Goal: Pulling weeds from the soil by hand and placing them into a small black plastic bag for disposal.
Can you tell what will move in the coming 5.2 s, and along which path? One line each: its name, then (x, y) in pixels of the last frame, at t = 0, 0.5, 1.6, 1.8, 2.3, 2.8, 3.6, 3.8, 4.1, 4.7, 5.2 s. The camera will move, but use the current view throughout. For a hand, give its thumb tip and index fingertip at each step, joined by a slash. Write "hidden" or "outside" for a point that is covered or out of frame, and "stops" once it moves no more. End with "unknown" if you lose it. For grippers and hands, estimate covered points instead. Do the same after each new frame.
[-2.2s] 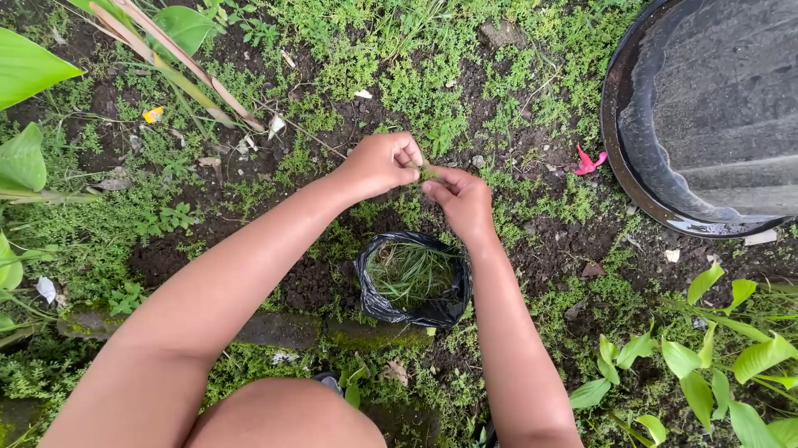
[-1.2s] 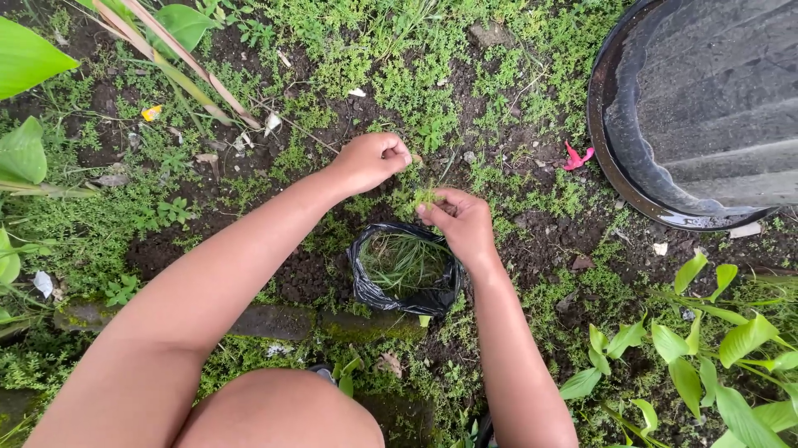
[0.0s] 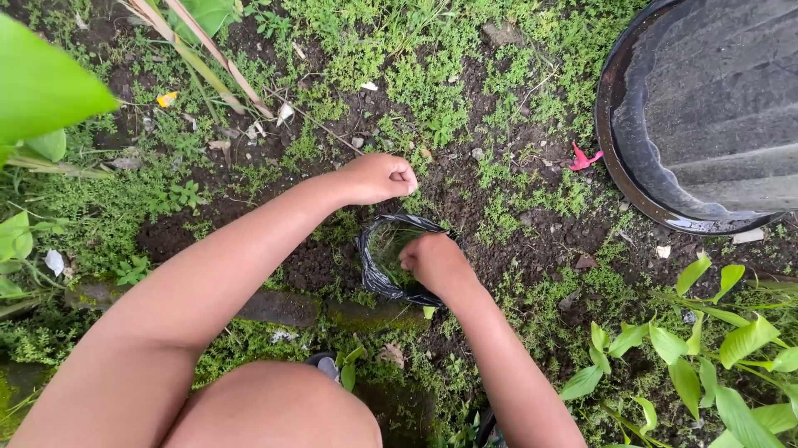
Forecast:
bunch of long grass weeds: hidden hidden hidden hidden hidden (213, 127) (230, 114) (230, 113) (235, 110) (220, 117) (223, 92)
left hand: (409, 191)/(410, 196) (404, 212)/(401, 214) (386, 190)/(387, 194) (370, 186)/(371, 189) (334, 185)/(340, 188) (272, 149)/(275, 143) (248, 122)/(252, 124) (248, 127)/(253, 129) (252, 128)/(257, 132) (241, 136)/(247, 139) (254, 113)/(264, 114)
right hand: (407, 264)/(402, 262) (409, 204)/(413, 191) (410, 203)/(413, 196) (402, 191)/(402, 185) (366, 178)/(365, 171) (336, 166)/(335, 158) (321, 155)/(315, 150) (322, 155)/(316, 151) (325, 153)/(319, 148) (325, 159)/(320, 153) (340, 167)/(335, 158)

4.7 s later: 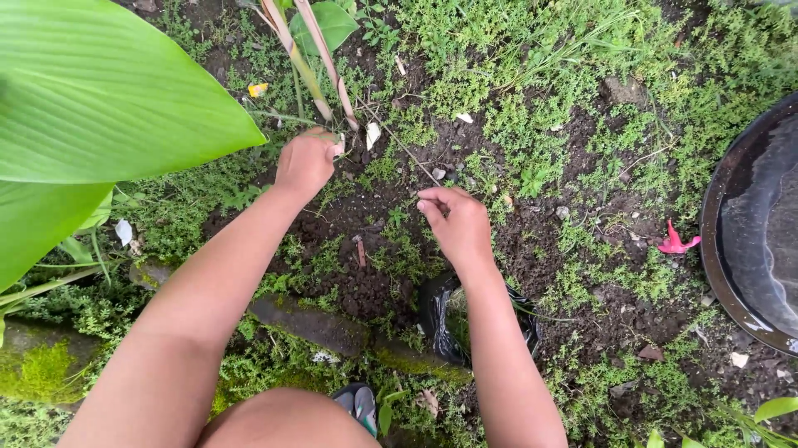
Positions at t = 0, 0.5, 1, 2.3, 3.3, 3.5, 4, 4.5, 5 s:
bunch of long grass weeds: (314, 126) (332, 114) (405, 156) (470, 208) (479, 202) (477, 197) (475, 193) (476, 181) (493, 179)
left hand: (331, 151)/(335, 153) (360, 142)/(367, 143) (441, 182)/(448, 187) (406, 183)/(405, 184) (391, 184)/(393, 188) (366, 170)/(368, 167) (341, 140)/(333, 116) (338, 128)/(341, 127) (354, 151)/(362, 150)
right hand: (422, 207)/(418, 199) (436, 219)/(433, 209) (443, 200)/(447, 190) (477, 225)/(478, 219) (482, 220)/(487, 216) (480, 218)/(485, 213) (475, 212)/(480, 210) (474, 204)/(480, 201) (482, 203)/(485, 201)

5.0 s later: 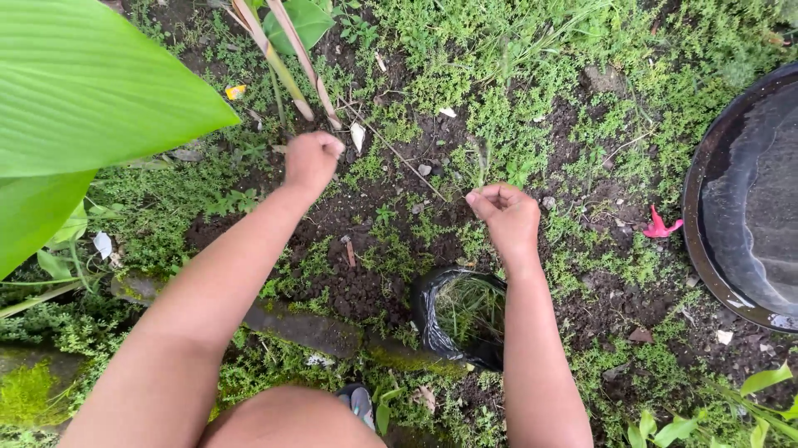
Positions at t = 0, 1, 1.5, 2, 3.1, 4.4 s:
bunch of long grass weeds: (479, 173) (458, 171) (483, 173) (524, 200) (532, 203) (577, 195)
left hand: (337, 150)/(345, 149) (447, 199)/(450, 209) (459, 200)/(478, 192) (465, 202)/(482, 201) (453, 198)/(466, 200) (456, 202)/(469, 205)
right hand: (468, 198)/(472, 195) (458, 203)/(463, 195) (483, 201)/(488, 194) (511, 237)/(516, 228) (537, 225)/(543, 219) (560, 230)/(560, 224)

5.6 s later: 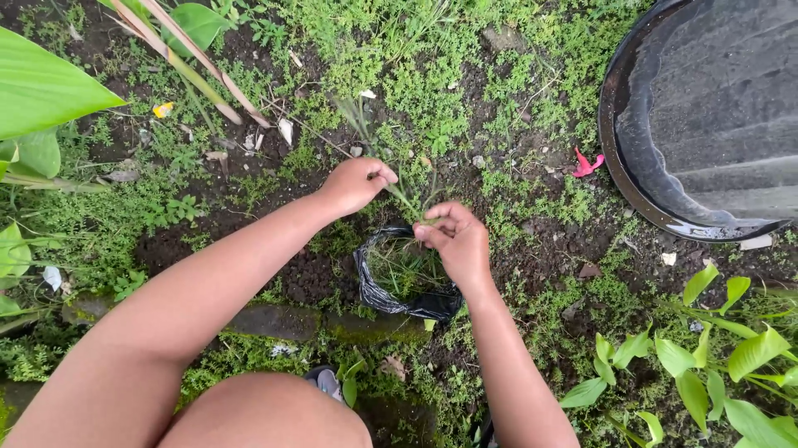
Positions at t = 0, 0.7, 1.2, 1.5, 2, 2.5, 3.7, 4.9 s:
bunch of long grass weeds: (401, 199) (416, 238) (410, 262) (411, 271) hidden hidden hidden hidden
left hand: (382, 179)/(393, 182) (421, 209)/(423, 206) (406, 253)/(394, 262) (404, 260)/(386, 268) (432, 288)/(417, 264) (416, 257)/(417, 260) (393, 257)/(397, 256) (388, 231)/(397, 215)
right hand: (416, 229)/(424, 217) (430, 257)/(427, 252) (424, 273)/(424, 259) (439, 237)/(436, 227) (434, 257)/(426, 256) (435, 262)/(431, 248) (402, 273)/(402, 272) (392, 281)/(391, 281)

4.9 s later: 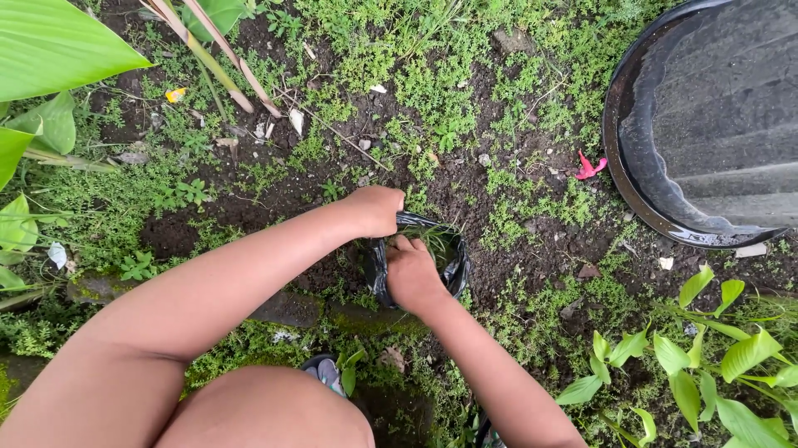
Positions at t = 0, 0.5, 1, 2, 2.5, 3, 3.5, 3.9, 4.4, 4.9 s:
thin grass tuft: hidden hidden (441, 228) (444, 220) (455, 226) (452, 231) (458, 228) (454, 228) (451, 230) (448, 238)
left hand: (389, 221)/(398, 206) (405, 248)/(403, 244) (383, 202)/(386, 201) (367, 190)/(374, 193) (369, 194)/(375, 197) (372, 207)/(380, 196) (373, 199)/(381, 198) (376, 199)/(378, 204) (378, 189)/(382, 187) (382, 191)/(382, 188)
right hand: (390, 272)/(389, 273) (437, 212)/(441, 214) (435, 213)/(430, 203) (431, 190)/(427, 184) (444, 196)/(445, 186) (449, 199)/(454, 192) (446, 199)/(451, 191) (448, 194)/(451, 186) (443, 204)/(445, 195) (439, 207)/(444, 200)

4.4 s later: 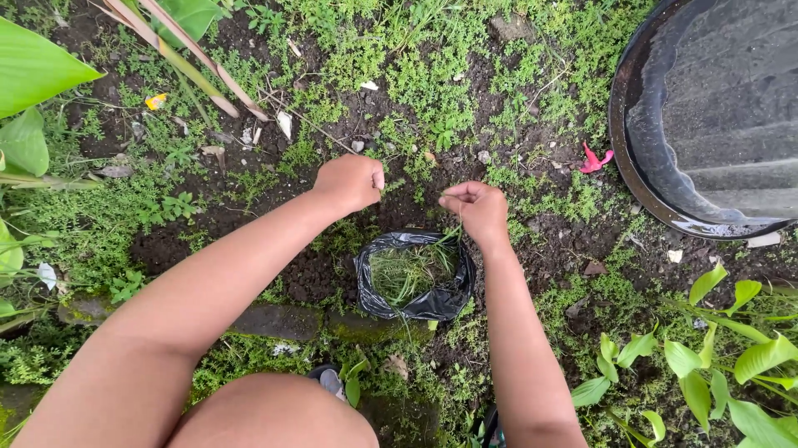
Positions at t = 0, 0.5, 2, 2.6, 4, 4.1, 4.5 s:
thin grass tuft: (453, 231) (450, 240) (434, 268) hidden hidden hidden hidden
tiny weed sprig: (391, 187) (395, 188) (420, 242) hidden hidden hidden hidden
left hand: (375, 192)/(379, 189) (380, 194)/(379, 190) (415, 240)/(418, 235) (408, 246)/(415, 244) (365, 161)/(370, 150) (366, 158)/(370, 150) (367, 163)/(372, 156)
right hand: (444, 204)/(446, 196) (440, 208)/(445, 201) (440, 254)/(440, 241) (441, 269)/(432, 250) (399, 153)/(401, 125) (395, 152)/(394, 130) (408, 149)/(405, 151)

